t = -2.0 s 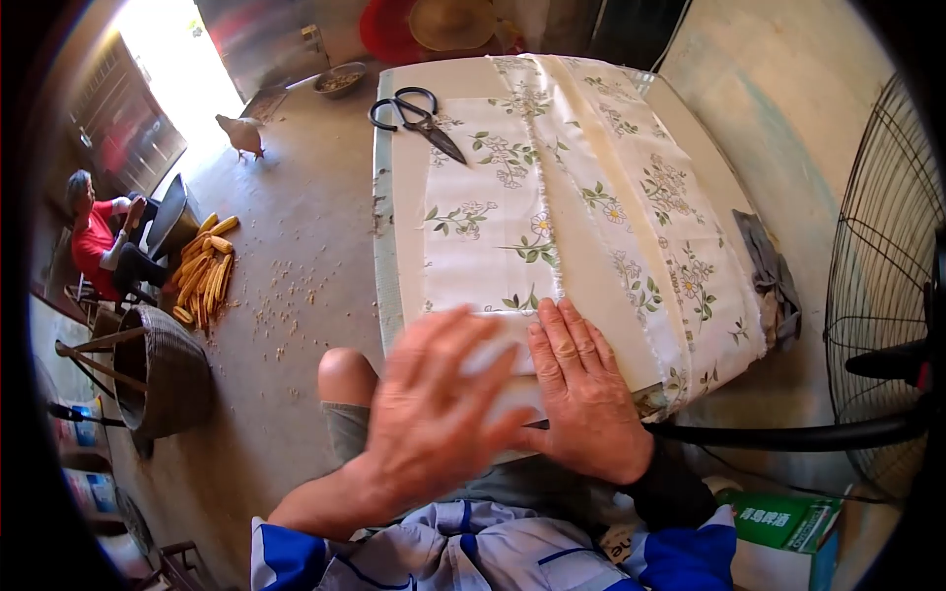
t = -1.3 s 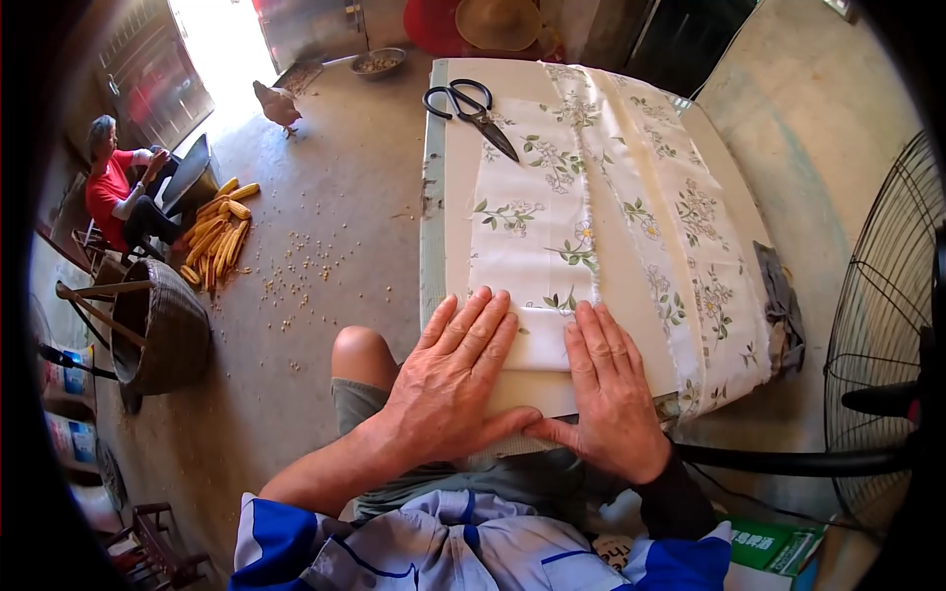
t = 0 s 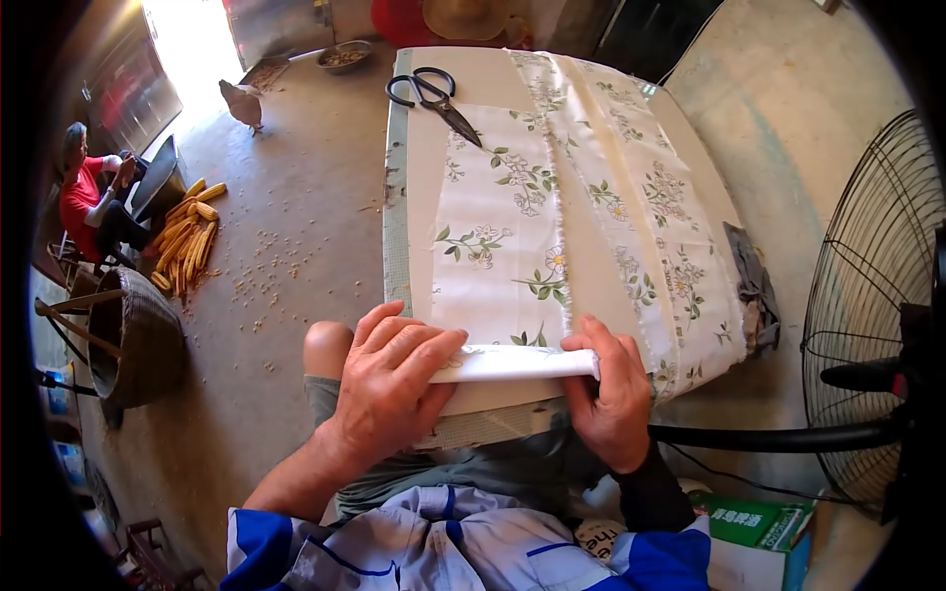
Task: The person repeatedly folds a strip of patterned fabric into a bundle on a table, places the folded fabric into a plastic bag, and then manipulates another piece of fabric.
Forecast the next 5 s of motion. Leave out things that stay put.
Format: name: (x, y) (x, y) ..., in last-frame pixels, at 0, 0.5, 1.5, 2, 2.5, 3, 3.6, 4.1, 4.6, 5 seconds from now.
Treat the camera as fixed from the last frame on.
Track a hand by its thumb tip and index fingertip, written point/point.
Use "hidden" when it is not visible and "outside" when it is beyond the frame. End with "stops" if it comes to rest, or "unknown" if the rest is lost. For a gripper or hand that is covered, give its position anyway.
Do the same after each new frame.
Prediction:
short white floral fabric strip: (500, 259) (503, 243) (505, 235) (502, 231) (498, 232) (498, 243) (501, 279) (502, 260) (500, 252) (497, 252)
left hand: (446, 376)/(460, 334) (456, 332)/(434, 258) (453, 332)/(456, 307) (531, 386)/(538, 310) (534, 423)/(497, 303) (490, 405)/(470, 309) (458, 408)/(464, 360) (449, 355)/(447, 304) (445, 335)/(426, 264) (453, 334)/(449, 314)
right hand: (567, 370)/(585, 317) (557, 346)/(607, 290) (458, 428)/(508, 303) (501, 398)/(543, 305) (495, 408)/(541, 306) (500, 412)/(542, 324) (570, 401)/(559, 356) (562, 354)/(599, 296) (552, 342)/(600, 284) (557, 338)/(571, 300)

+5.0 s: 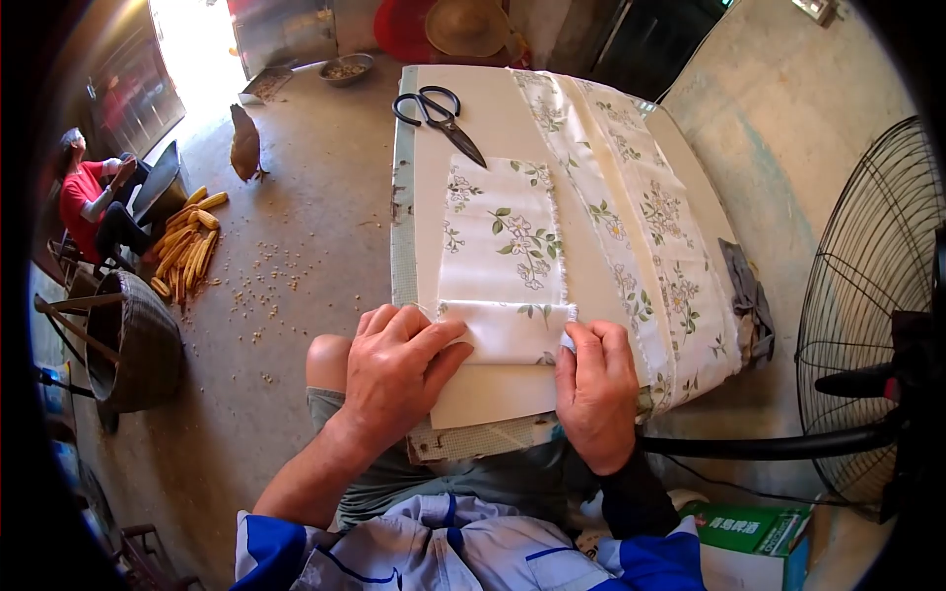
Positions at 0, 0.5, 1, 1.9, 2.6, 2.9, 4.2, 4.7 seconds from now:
short white floral fabric strip: (503, 270) (510, 266) (508, 267) (499, 284) (498, 309) (497, 296) (495, 282) (497, 281)
left hand: (459, 349)/(456, 329) (456, 351)/(454, 335) (502, 372)/(503, 326) (495, 408)/(485, 335) (455, 407)/(471, 365) (450, 380)/(454, 324) (454, 351)/(456, 330) (542, 409)/(547, 341)
right hand: (559, 353)/(573, 316) (454, 439)/(498, 319) (498, 420)/(543, 319) (513, 425)/(541, 340) (568, 398)/(564, 348) (562, 374)/(581, 315) (459, 434)/(502, 313) (507, 402)/(542, 315)

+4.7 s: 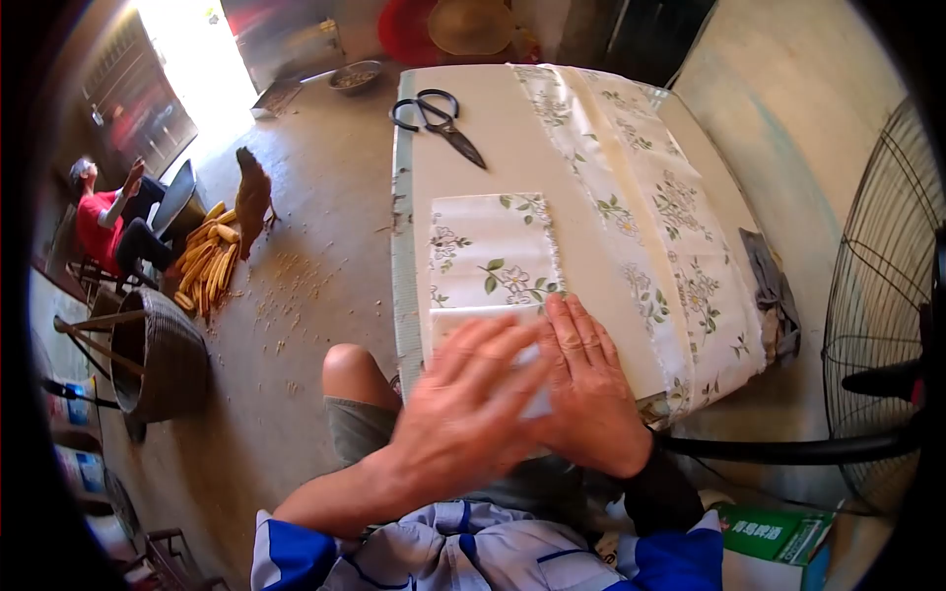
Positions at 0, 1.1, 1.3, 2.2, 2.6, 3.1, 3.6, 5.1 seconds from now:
short white floral fabric strip: (495, 288) (498, 341) (498, 341) (497, 322) (500, 317) (498, 296) (504, 309) (500, 336)
left hand: (543, 421)/(545, 352) (485, 442)/(483, 387) (480, 440)/(482, 388) (454, 364)/(425, 297) (468, 368)/(452, 297) (519, 410)/(515, 328) (511, 422)/(496, 325) (452, 360)/(434, 291)
right hand: (512, 412)/(547, 321) (562, 433)/(554, 382) (567, 426)/(556, 380) (558, 364)/(597, 306) (550, 358)/(583, 297) (475, 425)/(504, 325) (491, 444)/(528, 328) (555, 358)/(572, 301)

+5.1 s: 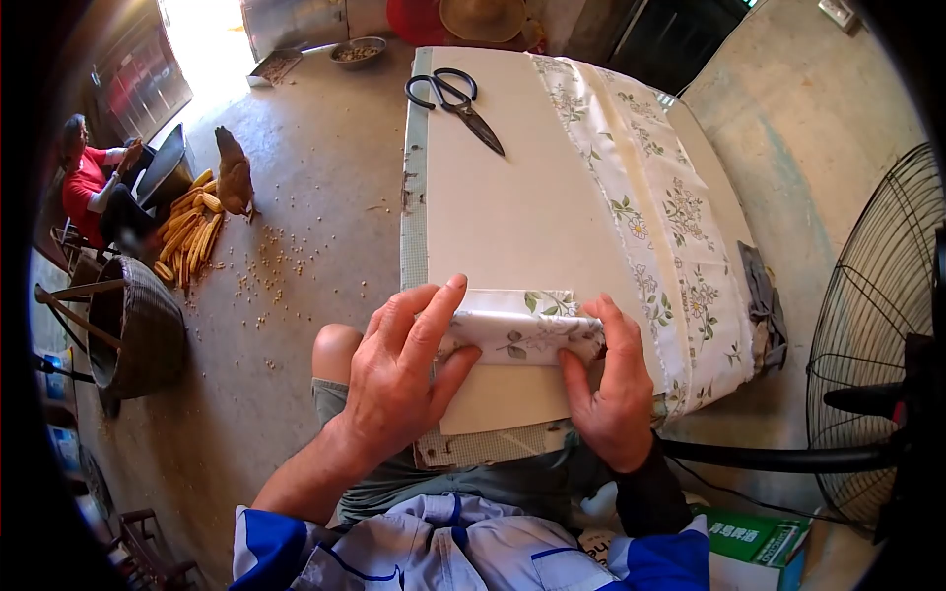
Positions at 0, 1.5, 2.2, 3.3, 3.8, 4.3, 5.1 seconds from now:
short white floral fabric strip: (519, 329) hidden (522, 427) (563, 425) (541, 412) (609, 525) outside
left hand: (464, 352)/(458, 279) (506, 430)/(522, 412) (476, 432)/(480, 415) (557, 430)/(569, 395) (533, 415)/(537, 408) (519, 384)/(527, 376) (554, 409)/(560, 395)
right hand: (567, 355)/(595, 300) (534, 437)/(541, 401) (577, 451)/(573, 429) (554, 447)/(536, 407) (549, 446)/(558, 428) (611, 544)/(626, 534) outside

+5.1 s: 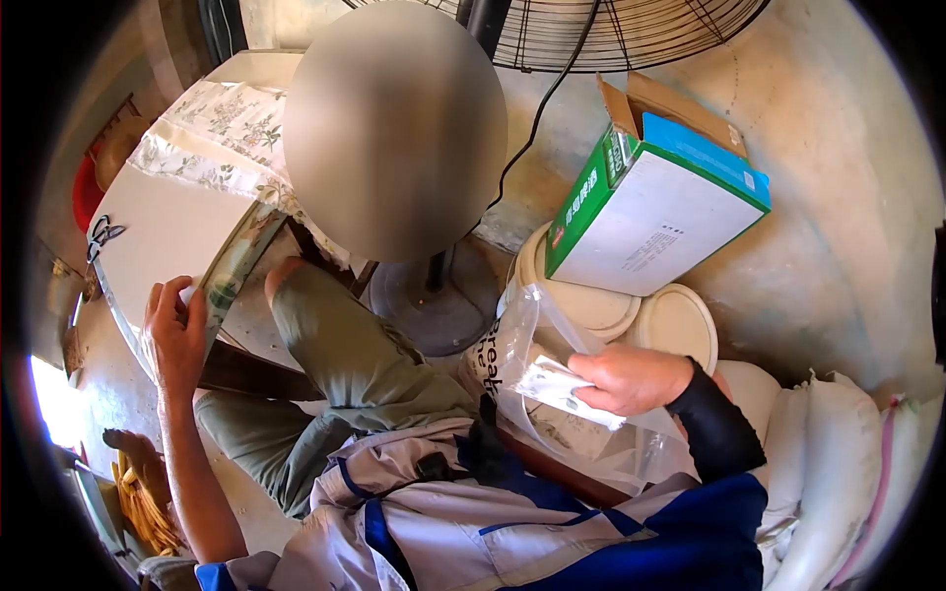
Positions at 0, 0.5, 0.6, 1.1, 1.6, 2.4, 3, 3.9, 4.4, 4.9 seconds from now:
short white floral fabric strip: (566, 392) (570, 402) (599, 412) hidden hidden hidden hidden hidden hidden hidden
long layered floral fabric strips: (244, 148) (244, 148) (244, 148) (244, 148) (244, 148) (244, 148) (254, 135) (249, 138) (262, 137) (261, 137)
left hand: (193, 295)/(186, 285) (199, 302)/(191, 285) (201, 308)/(193, 288) stops
right hand: (577, 397)/(587, 383) (592, 426)/(596, 419) (602, 423)/(604, 417) (591, 451)/(592, 444) (596, 428)/(610, 421) (406, 343)/(400, 323) (349, 134)/(371, 110) (345, 132)/(356, 133) (356, 177)/(380, 152) (340, 191)/(332, 189)

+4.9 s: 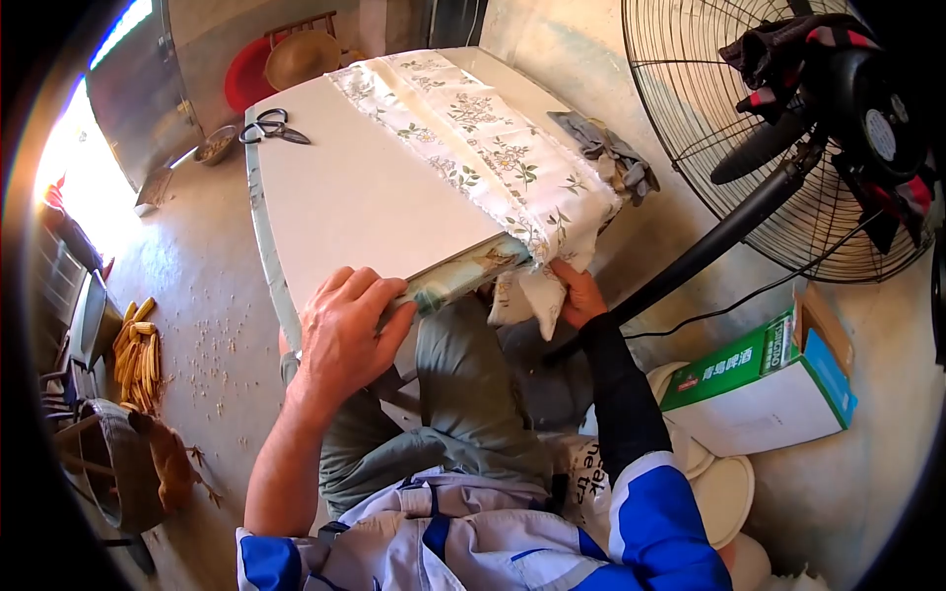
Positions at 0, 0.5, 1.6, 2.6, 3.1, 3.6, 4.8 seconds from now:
long layered floral fabric strips: (495, 155) (513, 170) (501, 164) (500, 163) (501, 163) (501, 166) (513, 176)
left hand: (402, 306)/(399, 290) (401, 307)/(397, 291) (402, 306)/(397, 291) (402, 307)/(398, 291) (402, 307)/(398, 292) (402, 307)/(398, 292) (593, 365)/(600, 318)
right hand: (554, 258)/(541, 248) (634, 241)/(616, 232) (543, 317)/(544, 316) (550, 297)/(542, 303) (549, 293)/(540, 299) (547, 290)/(540, 295) (580, 341)/(581, 316)

